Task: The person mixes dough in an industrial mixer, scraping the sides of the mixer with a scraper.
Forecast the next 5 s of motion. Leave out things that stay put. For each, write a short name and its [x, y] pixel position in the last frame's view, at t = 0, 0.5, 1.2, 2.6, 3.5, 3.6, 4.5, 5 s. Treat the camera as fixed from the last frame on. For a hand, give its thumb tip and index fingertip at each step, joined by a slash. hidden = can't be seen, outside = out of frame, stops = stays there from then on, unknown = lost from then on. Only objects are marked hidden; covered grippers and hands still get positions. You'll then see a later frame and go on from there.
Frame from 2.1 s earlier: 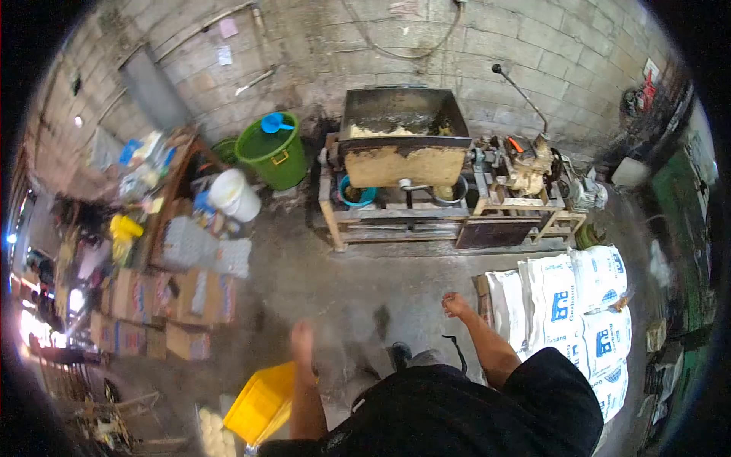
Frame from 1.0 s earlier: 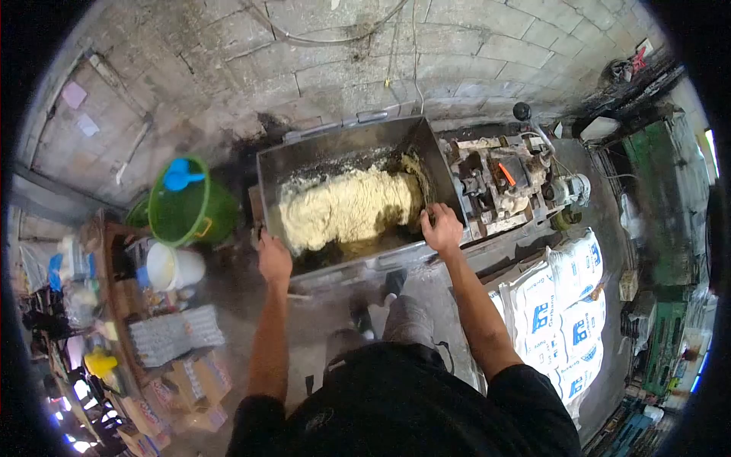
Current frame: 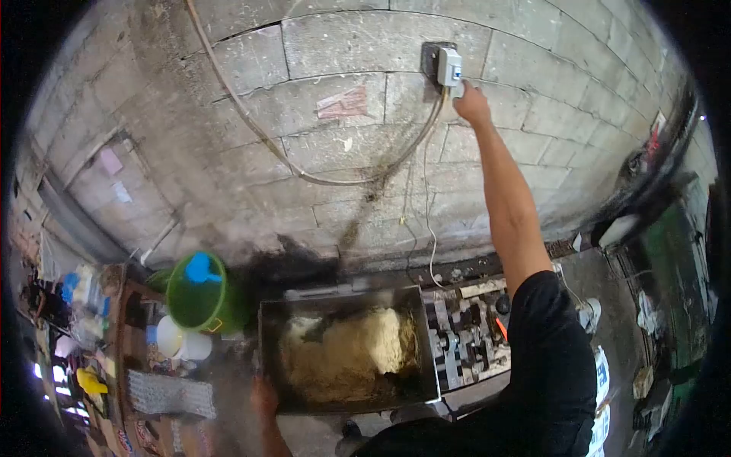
gear lever with black knob: [504, 305] [504, 305] [524, 294] [552, 283] hidden hidden [555, 383] [555, 383]
right hand: [455, 97]/[464, 81] [457, 108]/[453, 96] [516, 299]/[521, 300] [551, 273]/[556, 266] [477, 33]/[489, 32] [464, 16]/[454, 7] [426, 361]/[439, 345] [427, 362]/[436, 351]

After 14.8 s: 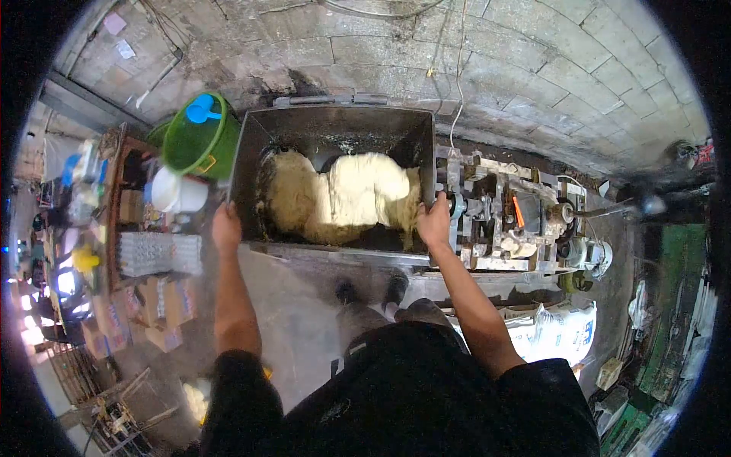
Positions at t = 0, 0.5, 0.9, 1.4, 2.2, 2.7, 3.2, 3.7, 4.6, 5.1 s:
metal dough scraper with orange handle: [527, 211] [527, 211] [527, 211] [527, 211] [527, 211] [528, 203] [538, 201] [535, 215] [269, 185] [247, 198]
right hand: [423, 207]/[436, 197] [423, 208]/[434, 200] [424, 205]/[436, 198] [424, 206]/[435, 198] [456, 194]/[463, 192] [521, 210]/[531, 201] [543, 201]/[554, 203] [540, 221]/[538, 225] [267, 183]/[276, 180] [248, 206]/[252, 196]

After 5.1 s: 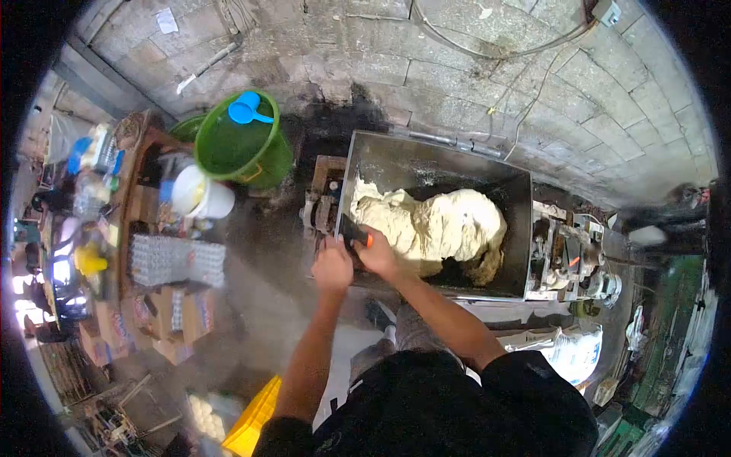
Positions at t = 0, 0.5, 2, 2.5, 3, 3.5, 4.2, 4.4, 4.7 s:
metal dough scraper with orange handle: [355, 233] [360, 212] [376, 185] [406, 158] [384, 221] [428, 164] [406, 219] [441, 180] [428, 185]
right hand: [356, 242]/[358, 230] [355, 220]/[362, 210] [382, 187]/[386, 189] [410, 158]/[411, 158] [395, 213]/[396, 209] [432, 166]/[434, 165] [409, 214]/[410, 217] [440, 181]/[439, 182] [429, 185]/[429, 186]

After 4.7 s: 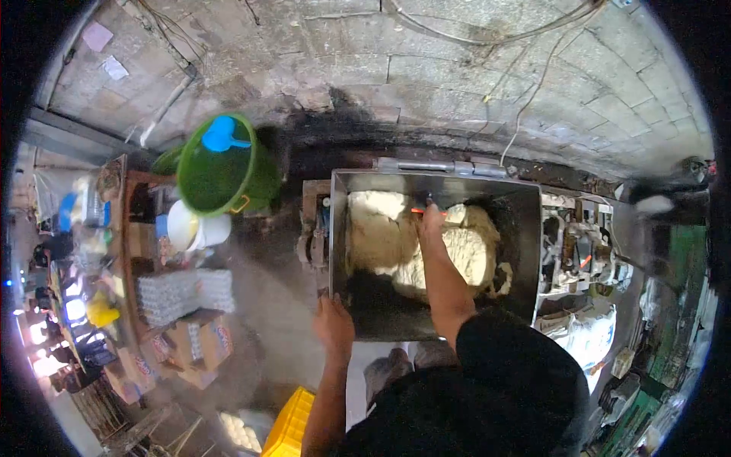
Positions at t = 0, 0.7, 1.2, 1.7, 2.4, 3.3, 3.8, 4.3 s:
metal dough scraper with orange handle: [426, 205] [451, 211] [448, 203] [457, 209] [518, 199] [520, 199] [463, 211] [531, 231]
right hand: [428, 201]/[427, 201] [450, 207]/[449, 205] [452, 199]/[453, 200] [460, 194]/[461, 196] [518, 198]/[518, 197] [522, 195]/[522, 195] [463, 206]/[463, 209] [530, 225]/[529, 224]

